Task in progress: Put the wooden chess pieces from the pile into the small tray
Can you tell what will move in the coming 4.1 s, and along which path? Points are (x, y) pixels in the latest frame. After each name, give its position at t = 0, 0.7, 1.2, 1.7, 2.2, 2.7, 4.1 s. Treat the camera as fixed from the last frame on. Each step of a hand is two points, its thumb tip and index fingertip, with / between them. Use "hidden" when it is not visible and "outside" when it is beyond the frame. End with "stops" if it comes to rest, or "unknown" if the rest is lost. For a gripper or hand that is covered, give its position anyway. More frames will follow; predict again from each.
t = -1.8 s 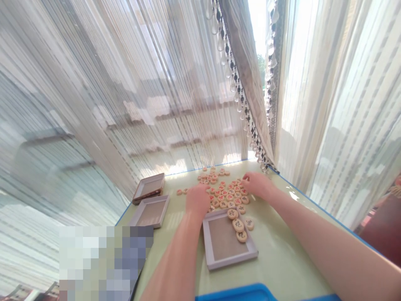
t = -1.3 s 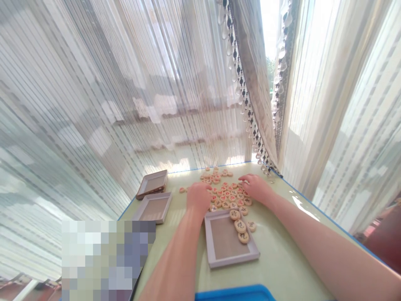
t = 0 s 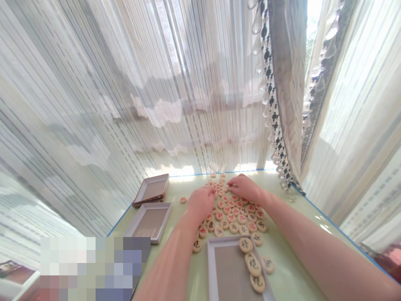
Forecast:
left hand: (210, 194)/(217, 194) (212, 202)/(219, 200) (214, 200)/(221, 194) (213, 198)/(217, 196) (217, 198)/(216, 195) (214, 201)/(218, 204) (216, 193)/(215, 191)
right hand: (230, 187)/(226, 186) (226, 193)/(225, 191) (229, 192)/(222, 190) (236, 189)/(230, 190) (233, 188)/(228, 188) (218, 208)/(219, 207) (219, 192)/(221, 193)

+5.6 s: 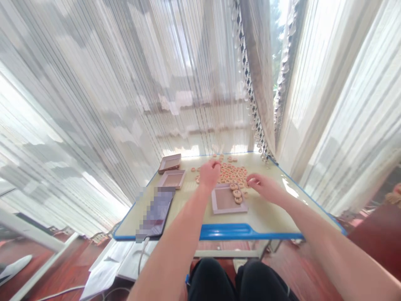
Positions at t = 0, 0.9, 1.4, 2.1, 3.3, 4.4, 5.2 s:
round wooden chess piece: (239, 200) (239, 200) (239, 200) (239, 200) (241, 211) stops
left hand: (216, 167)/(222, 167) (208, 185)/(212, 185) (209, 182)/(212, 184) (210, 184)/(214, 185) (210, 189)/(213, 195) (224, 193)/(225, 196) (234, 210)/(227, 210)
right hand: (249, 183)/(245, 183) (251, 195)/(245, 185) (247, 195)/(245, 193) (248, 197)/(246, 198) (246, 213)/(243, 214) (243, 213)/(241, 211) (243, 213)/(243, 210)

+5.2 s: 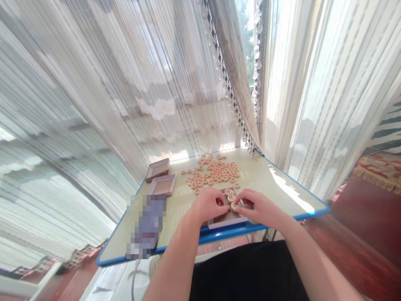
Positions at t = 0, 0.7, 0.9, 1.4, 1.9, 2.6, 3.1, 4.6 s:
left hand: (228, 207)/(221, 208) (230, 205)/(222, 208) (225, 199)/(221, 205) (228, 196)/(222, 202) (226, 196)/(222, 201) (229, 199)/(225, 203) (230, 200)/(224, 203) (226, 195)/(230, 192)
right hand: (237, 208)/(237, 205) (239, 207)/(237, 203) (239, 207)/(237, 201) (239, 204)/(238, 202) (242, 206)/(238, 195) (239, 207)/(237, 197) (240, 206)/(237, 198) (241, 203)/(234, 194)

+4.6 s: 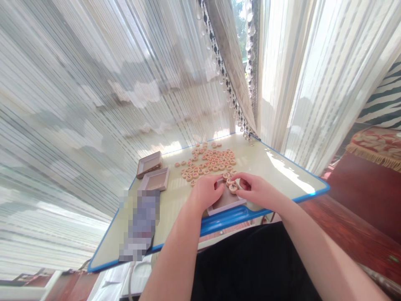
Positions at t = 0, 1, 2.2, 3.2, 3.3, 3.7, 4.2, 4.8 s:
left hand: (222, 184)/(226, 181) (224, 187)/(230, 189) (200, 173)/(203, 175) (203, 176)/(206, 181) (204, 177)/(206, 180) (205, 179)/(207, 179) (207, 182)/(203, 175) (209, 184)/(206, 179)
right hand: (238, 191)/(231, 183) (233, 184)/(230, 182) (238, 181)/(232, 177) (246, 169)/(240, 166) (246, 171)/(239, 169) (253, 181)/(243, 179) (242, 185)/(240, 179) (217, 203)/(217, 199)

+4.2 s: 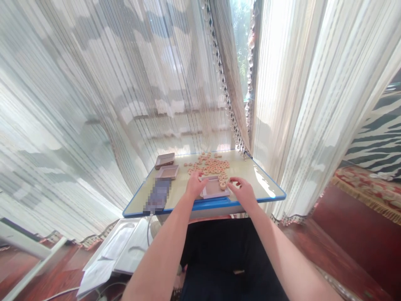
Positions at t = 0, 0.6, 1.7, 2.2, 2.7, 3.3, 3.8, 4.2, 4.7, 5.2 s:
right hand: (228, 183)/(229, 180) (210, 192)/(211, 191) (213, 198)/(212, 190) (215, 197)/(215, 194) (217, 196)/(218, 191) (218, 194)/(221, 191) (215, 191)/(219, 185) (217, 192)/(221, 185) (217, 192)/(222, 184) (220, 189)/(224, 182)

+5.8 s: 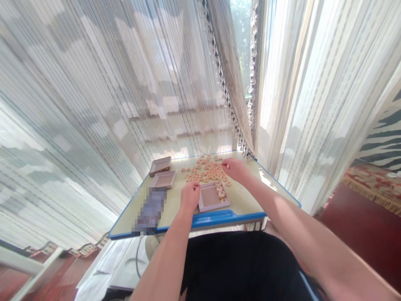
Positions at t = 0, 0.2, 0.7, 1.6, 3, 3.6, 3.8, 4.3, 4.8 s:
round wooden chess piece with black character: hidden hidden (229, 180) (232, 175) (223, 192) stops
left hand: (197, 187)/(201, 186) (196, 185)/(200, 185) (197, 184)/(200, 183) (204, 163)/(204, 167) (215, 184)/(215, 175) (221, 194)/(218, 178) (219, 193)/(218, 176) (221, 192)/(219, 177) (221, 192)/(218, 180)
right hand: (226, 166)/(222, 167) (228, 167)/(225, 168) (230, 185)/(228, 184) (232, 177)/(227, 176) (228, 194)/(224, 190) (228, 195)/(223, 193) (227, 194)/(223, 193) (227, 188)/(225, 189) (228, 186)/(225, 189)

